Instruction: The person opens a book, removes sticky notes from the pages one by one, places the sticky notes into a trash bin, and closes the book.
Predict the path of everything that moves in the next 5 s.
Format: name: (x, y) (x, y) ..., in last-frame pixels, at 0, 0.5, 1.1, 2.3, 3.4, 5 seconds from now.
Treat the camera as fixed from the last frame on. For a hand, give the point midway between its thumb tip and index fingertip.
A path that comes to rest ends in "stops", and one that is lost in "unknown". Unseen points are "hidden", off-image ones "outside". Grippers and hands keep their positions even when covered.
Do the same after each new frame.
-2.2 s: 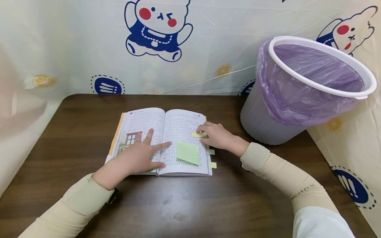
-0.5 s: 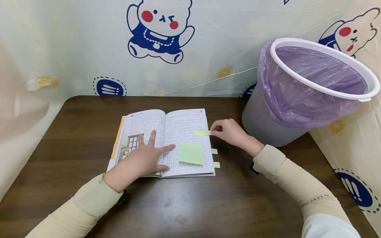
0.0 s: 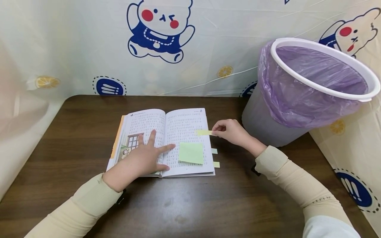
yellow sticky strip: (205, 133) (207, 129) (213, 117) (232, 100) (312, 63) hidden
right hand: (208, 133) (209, 130) (216, 118) (237, 102) (319, 66) (325, 69)

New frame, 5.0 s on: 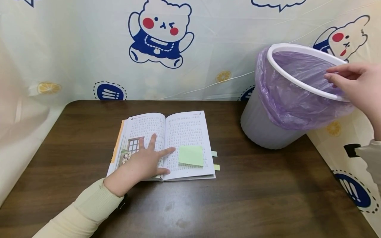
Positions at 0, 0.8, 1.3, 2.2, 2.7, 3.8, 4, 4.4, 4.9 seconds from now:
green square sticky note: (191, 155) (191, 155) (191, 155) (191, 153) (194, 149) (201, 135) (202, 133) (208, 126) (216, 112)
right hand: (319, 73) (249, 118) (198, 156) (194, 163) (199, 158) (207, 141) (209, 139) (216, 134) (225, 119)

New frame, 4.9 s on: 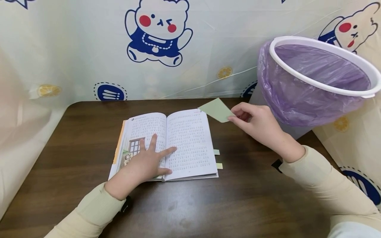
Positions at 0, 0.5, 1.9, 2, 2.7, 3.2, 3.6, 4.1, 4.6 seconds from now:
green square sticky note: (217, 110) (230, 94) (324, 55) (327, 54) (337, 52) (333, 55) hidden hidden hidden
right hand: (226, 118) (242, 104) (330, 70) (334, 68) (344, 63) (340, 64) (333, 70) (329, 73) (331, 63)

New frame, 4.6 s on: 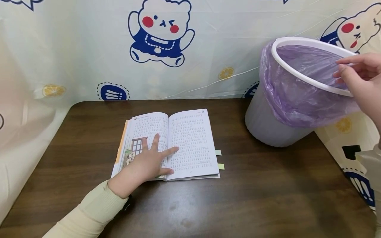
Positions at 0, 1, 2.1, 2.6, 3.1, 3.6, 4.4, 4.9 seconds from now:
pale green sticky strip: (218, 153) (218, 153) (218, 152) (215, 148) (206, 141) (198, 137) (190, 139) (193, 144)
left hand: (170, 160) (169, 161) (168, 161) (166, 160) (159, 154) (143, 140) (126, 127) (117, 135)
right hand: (334, 63) (232, 115) (211, 150) (208, 146) (198, 138) (190, 135) (188, 135) (190, 143)

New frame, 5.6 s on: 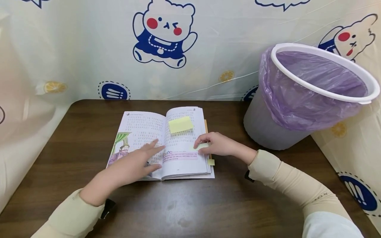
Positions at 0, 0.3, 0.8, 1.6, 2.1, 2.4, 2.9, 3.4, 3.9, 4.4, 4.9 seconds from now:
pale green sticky strip: (198, 147) (200, 148) (200, 149) (202, 150) (204, 149) (205, 149) (206, 149) (211, 145) (213, 139) (220, 130) (228, 123)
left hand: (157, 157) (168, 159) (171, 165) stops
right hand: (191, 152) (194, 154) (196, 154) (201, 147) (205, 148) (207, 149) (210, 148) (214, 144) (217, 139) (223, 131) (233, 123)

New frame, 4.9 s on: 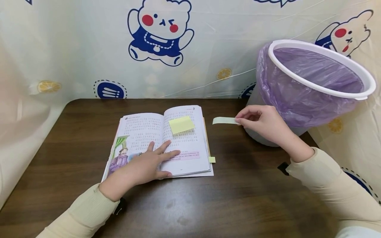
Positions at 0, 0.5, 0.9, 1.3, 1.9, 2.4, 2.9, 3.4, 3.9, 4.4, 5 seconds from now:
pale green sticky strip: (226, 120) (239, 107) (253, 102) (268, 91) (305, 66) (322, 57) (328, 58) (321, 66) hidden hidden hidden
right hand: (231, 121) (246, 109) (264, 105) (282, 94) (318, 69) (336, 60) (340, 64) (328, 73) (321, 76) (322, 75) (325, 66)

